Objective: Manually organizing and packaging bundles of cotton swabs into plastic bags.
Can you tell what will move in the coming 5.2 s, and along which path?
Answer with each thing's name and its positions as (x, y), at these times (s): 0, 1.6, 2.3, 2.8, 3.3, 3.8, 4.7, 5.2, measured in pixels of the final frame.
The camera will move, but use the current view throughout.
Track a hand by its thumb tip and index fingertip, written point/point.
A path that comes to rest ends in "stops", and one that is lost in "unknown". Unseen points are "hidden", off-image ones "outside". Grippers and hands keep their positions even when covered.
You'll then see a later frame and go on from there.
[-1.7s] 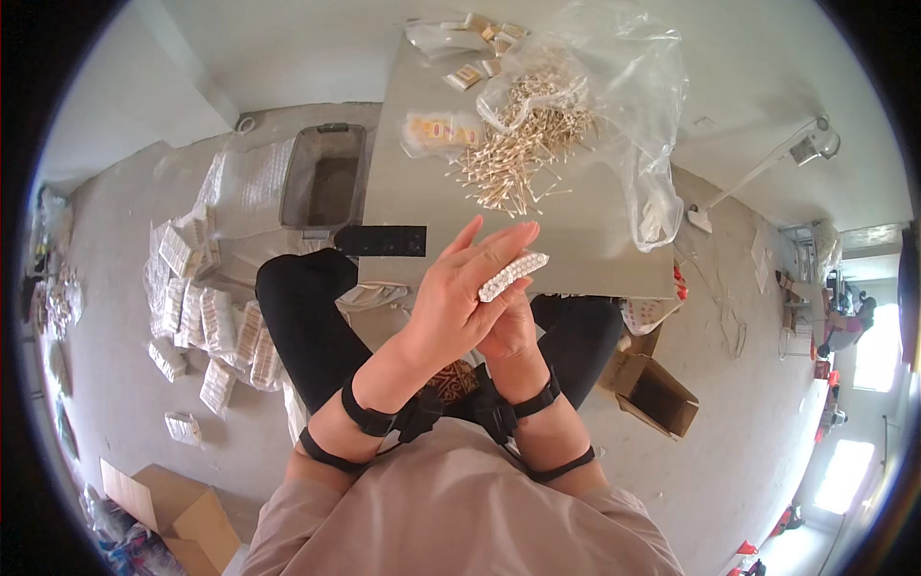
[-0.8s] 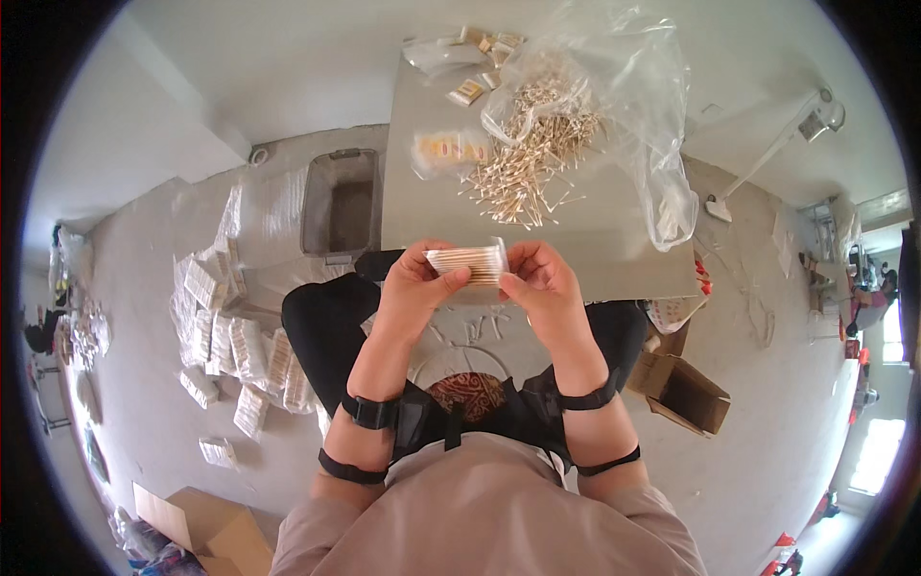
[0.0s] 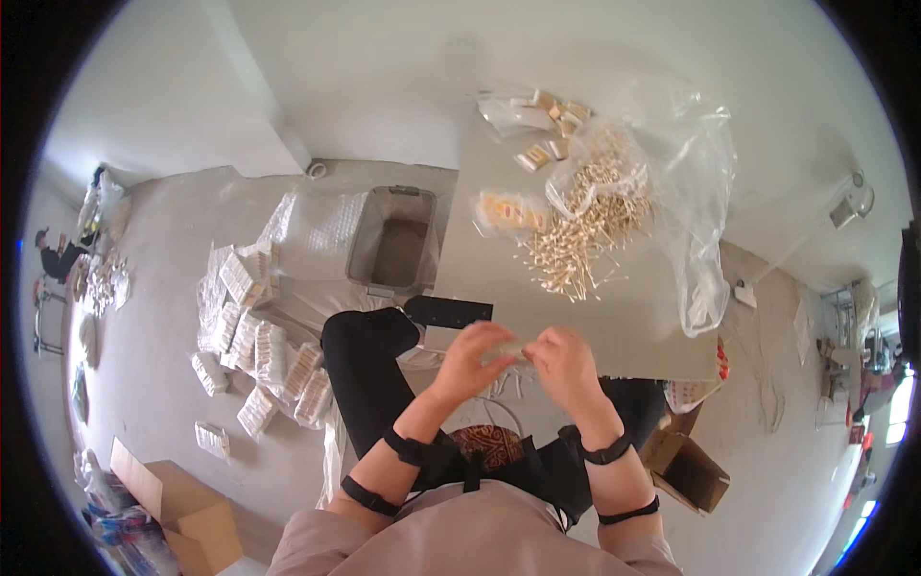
clear packet of cotton swabs with yellow label: (515, 354) (524, 354) (521, 354) (501, 348) (443, 325) (403, 306) (390, 309) (396, 310)
left hand: (509, 355)/(507, 333) (524, 362)/(523, 367) (487, 326)/(488, 324) (468, 313)/(481, 329) (421, 292)/(429, 305) (391, 278)/(392, 292) (382, 284)/(382, 297) (386, 287)/(388, 298)
right hand: (533, 355)/(533, 354) (537, 367)/(537, 355) (551, 353)/(549, 348) (524, 351)/(522, 344) (462, 331)/(460, 314) (418, 314)/(421, 297) (406, 318)/(406, 302) (411, 318)/(412, 304)

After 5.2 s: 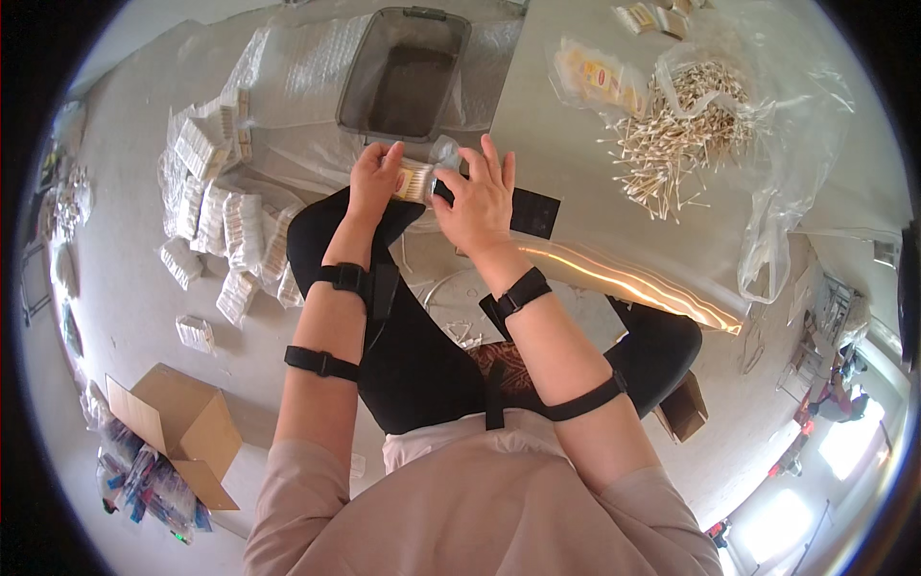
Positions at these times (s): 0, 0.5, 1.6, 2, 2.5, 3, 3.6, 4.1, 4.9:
right hand: (435, 198)/(439, 178) (437, 200)/(441, 176) (448, 186)/(447, 174) (449, 178)/(452, 166) (451, 168)/(452, 166) (459, 164)/(453, 168) (461, 196)/(469, 182) (433, 205)/(434, 209) (446, 202)/(447, 210)

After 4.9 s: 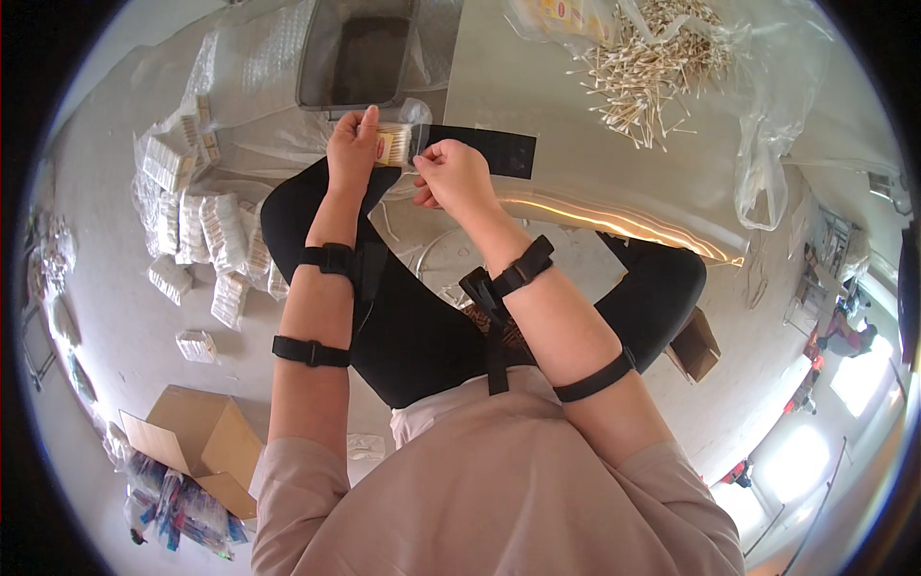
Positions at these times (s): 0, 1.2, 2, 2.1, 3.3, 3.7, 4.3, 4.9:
clear packet of cotton swabs with yellow label: (391, 144) (380, 144) stops
left hand: (374, 107)/(376, 126) (356, 107)/(364, 121) (351, 107)/(359, 120) stops
right hand: (416, 158)/(419, 166) (401, 153)/(404, 158) (398, 154)/(399, 159) stops

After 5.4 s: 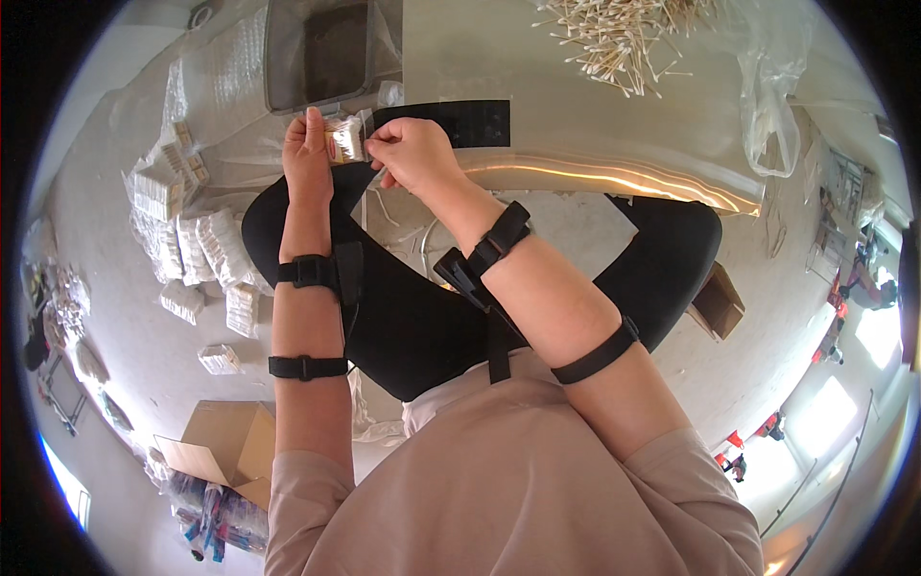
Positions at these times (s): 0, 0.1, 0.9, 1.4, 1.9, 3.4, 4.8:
left hand: (310, 109)/(322, 122) (311, 108)/(323, 123) (316, 107)/(321, 123) (320, 107)/(324, 124) (323, 105)/(327, 124) (328, 104)/(333, 121) (334, 102)/(342, 117)
right hand: (368, 146)/(369, 150) (368, 146)/(369, 149) (367, 140)/(371, 140) (370, 133)/(372, 139) (381, 110)/(378, 115) (372, 128)/(379, 123) (388, 122)/(383, 123)

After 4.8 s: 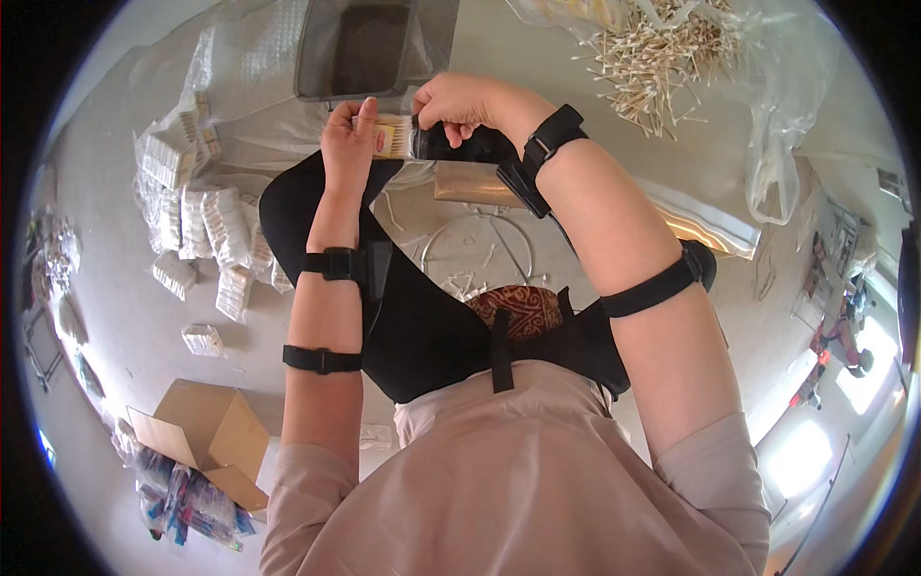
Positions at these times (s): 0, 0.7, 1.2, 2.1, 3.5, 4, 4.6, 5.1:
clear packet of cotton swabs with yellow label: (389, 137) (384, 140) (381, 143) (389, 146) (403, 142) stops
left hand: (371, 98)/(375, 114) (375, 104)/(372, 117) (375, 115)/(371, 120) (390, 120)/(382, 122) (402, 116)/(398, 118) (400, 115)/(396, 118) (408, 113)/(404, 115) (396, 115)/(398, 117)
right hand: (421, 127)/(414, 127) (415, 127)/(406, 122) (415, 133)/(405, 125) (427, 135)/(423, 139) (439, 130)/(429, 134) (431, 132)/(425, 124) (438, 129)/(441, 120) (443, 128)/(443, 118)

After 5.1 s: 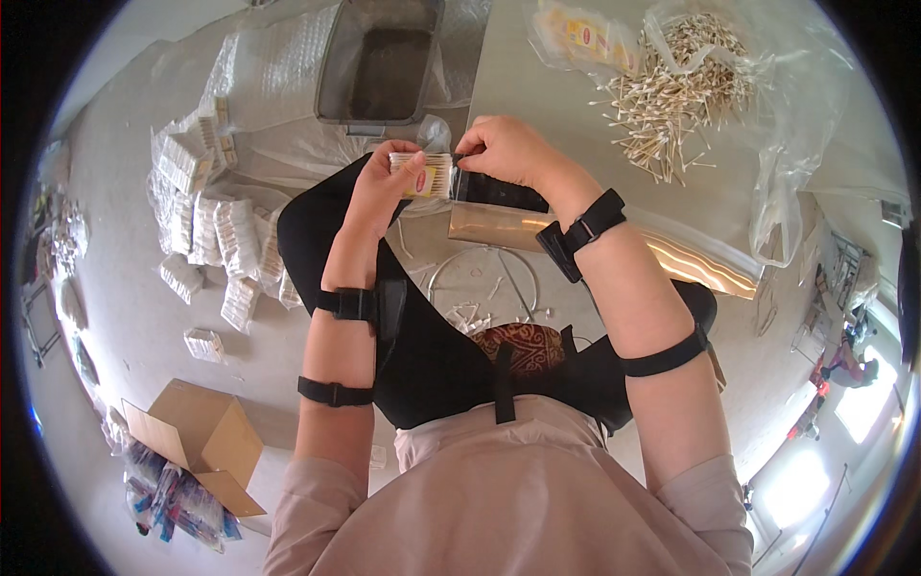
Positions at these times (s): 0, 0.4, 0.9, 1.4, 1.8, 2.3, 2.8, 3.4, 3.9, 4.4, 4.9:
clear packet of cotton swabs with yellow label: (423, 174) (435, 176) (445, 177) (443, 178) (448, 178) (449, 178) (443, 179) (447, 179) (452, 177) (499, 190) (499, 190)
small bunch of loose cotton swabs: hidden hidden hidden hidden hidden hidden hidden hidden hidden (663, 158) (599, 154)
left hand: (416, 149)/(417, 151) (434, 155)/(432, 155) (448, 152)/(442, 154) (402, 141)/(427, 151) (402, 140)/(430, 150) (399, 138)/(432, 150) (389, 140)/(423, 147) (395, 136)/(430, 147) (401, 133)/(433, 147) (453, 161)/(455, 153) (571, 190)/(580, 176)
right hand: (461, 166)/(461, 155) (471, 156)/(468, 154) (488, 152)/(484, 153) (484, 192)/(486, 157) (477, 227)/(484, 178) (478, 225)/(486, 178) (482, 223)/(489, 175) (481, 225)/(486, 181) (481, 225)/(485, 181) (640, 184)/(656, 161) (595, 208)/(603, 188)

